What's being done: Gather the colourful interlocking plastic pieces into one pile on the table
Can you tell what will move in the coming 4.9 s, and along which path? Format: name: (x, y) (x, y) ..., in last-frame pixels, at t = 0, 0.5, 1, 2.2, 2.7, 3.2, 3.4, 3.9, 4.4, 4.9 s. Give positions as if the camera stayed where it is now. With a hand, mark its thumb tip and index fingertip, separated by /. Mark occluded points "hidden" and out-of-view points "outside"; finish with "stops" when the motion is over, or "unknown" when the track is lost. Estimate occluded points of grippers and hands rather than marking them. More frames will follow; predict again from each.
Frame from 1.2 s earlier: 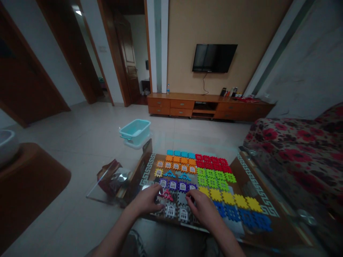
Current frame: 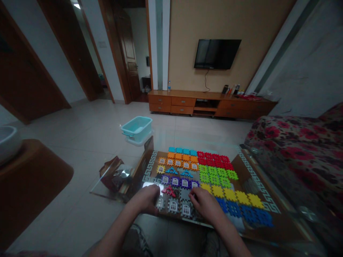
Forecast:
grey window pieces: (160, 202) (126, 174) (127, 172) (128, 172) (121, 175) stops
grey interlocking pieces: (181, 204) (181, 204) (181, 204) (181, 204) (181, 204) (178, 207) (177, 206) (166, 182) (156, 175) (163, 173)
purple window pieces: (180, 182) (180, 182) (180, 182) (180, 182) (180, 182) (179, 182) (178, 182) (170, 170) (157, 161) (161, 161)
orange interlocking pieces: (179, 161) (179, 161) (179, 161) (179, 161) (179, 161) (179, 161) (179, 161) (176, 159) (164, 153) (162, 149)
left hand: (156, 212)/(158, 198) (128, 177)/(122, 175) (133, 172)/(127, 167) (128, 170)/(132, 169) (112, 176)/(111, 168) (175, 223)/(179, 185) (174, 217)/(178, 186) (161, 184)/(162, 170) (152, 174)/(151, 163) (165, 183)/(165, 169)
right hand: (192, 195)/(191, 198) (191, 195)/(191, 197) (192, 194)/(191, 197) (192, 194)/(192, 197) (193, 194)/(192, 197) (179, 225)/(182, 185) (175, 219)/(178, 186) (165, 187)/(172, 171) (159, 160)/(163, 156) (167, 151)/(172, 146)

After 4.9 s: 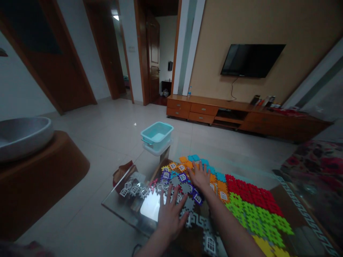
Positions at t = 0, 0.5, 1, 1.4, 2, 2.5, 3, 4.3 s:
grey interlocking pieces: (184, 198) (171, 196) (157, 199) (152, 196) (155, 196) stops
purple window pieces: (180, 178) (164, 172) (156, 172) (150, 169) stops
orange interlocking pieces: (182, 164) (166, 161) (162, 160) (158, 159) stops
light blue interlocking pieces: (203, 163) (203, 163) (203, 163) (203, 163) (198, 162) (187, 163) stops
left hand: (188, 215)/(188, 195) (164, 192)/(161, 177) (148, 188)/(140, 177) (142, 185)/(139, 174) stops
right hand: (189, 168)/(194, 162) (175, 165)/(178, 159) (159, 174)/(167, 163) (154, 170)/(160, 162) (186, 160)/(189, 155) (161, 159)/(162, 154) (154, 152)/(157, 153) (164, 158)/(167, 155)

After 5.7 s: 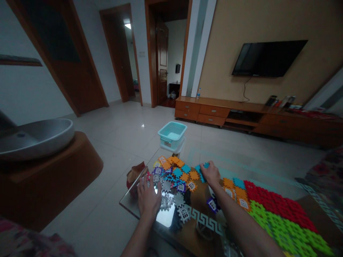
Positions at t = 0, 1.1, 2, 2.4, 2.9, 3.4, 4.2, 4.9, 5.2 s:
light blue interlocking pieces: (203, 171) (176, 170) stops
lime green interlocking pieces: (281, 232) (281, 232) (234, 193) (248, 199) stops
yellow interlocking pieces: hidden outside (235, 221) (225, 216) (220, 214) (223, 218) (224, 217) stops
purple and yellow pieces: hidden hidden hidden hidden (203, 204) (207, 204) (209, 215) (209, 216) (210, 218)
left hand: (157, 183)/(151, 176) (216, 224)/(212, 199) (224, 233)/(221, 209) (223, 235)/(219, 212) (212, 221)/(210, 201) (210, 219)/(210, 207) (214, 230)/(210, 212) (211, 223)/(208, 210) (212, 225)/(209, 215)
right hand: (202, 163)/(206, 164) outside (238, 197)/(237, 189) (225, 218)/(229, 203) (217, 221)/(218, 204) (218, 221)/(216, 205) (219, 219)/(218, 204) (221, 221)/(223, 205) (224, 219)/(224, 207)

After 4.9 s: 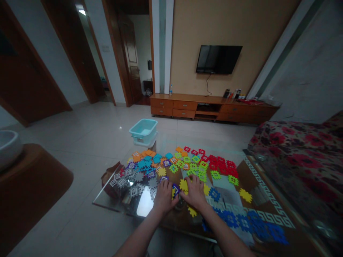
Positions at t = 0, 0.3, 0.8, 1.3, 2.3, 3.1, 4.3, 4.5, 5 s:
yellow interlocking pieces: (184, 186) (185, 185) (189, 181) (171, 164) (160, 168) (160, 168) hidden hidden hidden
purple and yellow pieces: (174, 190) (175, 191) (164, 180) (117, 172) (131, 170) hidden hidden hidden hidden
red interlocking pieces: (222, 166) (222, 166) (222, 166) (222, 166) (217, 161) (211, 161) (150, 164) stops
left hand: (176, 194)/(174, 185) (176, 195)/(174, 189) (167, 178)/(161, 174) (123, 166)/(116, 170) (128, 169)/(128, 165) (147, 168)/(148, 166) (138, 166)/(140, 164) (140, 166)/(141, 164) (144, 169)/(145, 167)
right hand: (183, 191)/(185, 179) (185, 189)/(185, 180) (189, 185)/(190, 177) (170, 168)/(173, 160) (209, 160)/(215, 155) (208, 162)/(213, 162) (160, 156)/(164, 149) (187, 158)/(196, 151) (194, 161)/(201, 157)

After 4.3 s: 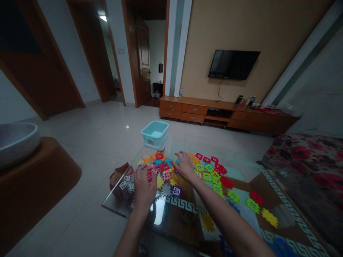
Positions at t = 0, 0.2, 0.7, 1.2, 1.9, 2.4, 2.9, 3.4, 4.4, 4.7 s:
lime green interlocking pieces: (209, 176) (209, 176) (204, 179) (204, 179) (211, 187) stops
left hand: (153, 171)/(153, 169) (155, 172)/(155, 169) (158, 174)/(159, 173) (158, 175)/(159, 173) (149, 174)/(149, 172) (150, 174)/(149, 172) (152, 175)/(152, 174) (152, 175)/(152, 174) (151, 176)/(149, 174) (155, 179)/(153, 175)
right hand: (173, 161)/(176, 154) (201, 165)/(210, 159) (207, 169)/(215, 166) (208, 168)/(213, 165) (149, 161)/(155, 155) (177, 160)/(184, 152) (185, 167)/(188, 161) (187, 165)/(191, 160) (150, 160)/(158, 151) (193, 171)/(197, 164)

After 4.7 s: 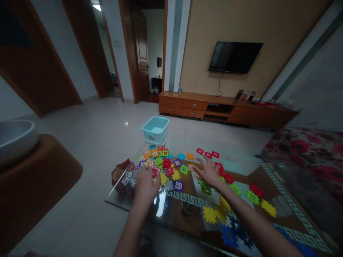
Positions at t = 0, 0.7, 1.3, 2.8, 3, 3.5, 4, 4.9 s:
dark blue interlocking pieces: (236, 233) (259, 238) (261, 235) (226, 215) (222, 214) (200, 196) (196, 190) (200, 192)
left hand: (157, 174)/(156, 171) outside/(251, 233) (228, 225)/(224, 206) (223, 222)/(216, 211) (218, 221)/(210, 210) (198, 209)/(196, 201) (189, 193)/(187, 187) (205, 209)/(208, 195)
right hand: (195, 167)/(198, 160) (263, 236)/(263, 225) (270, 234)/(278, 235) (227, 210)/(228, 202) (225, 209)/(228, 203) (196, 184)/(201, 176) (258, 197)/(266, 192) (221, 170)/(225, 165)

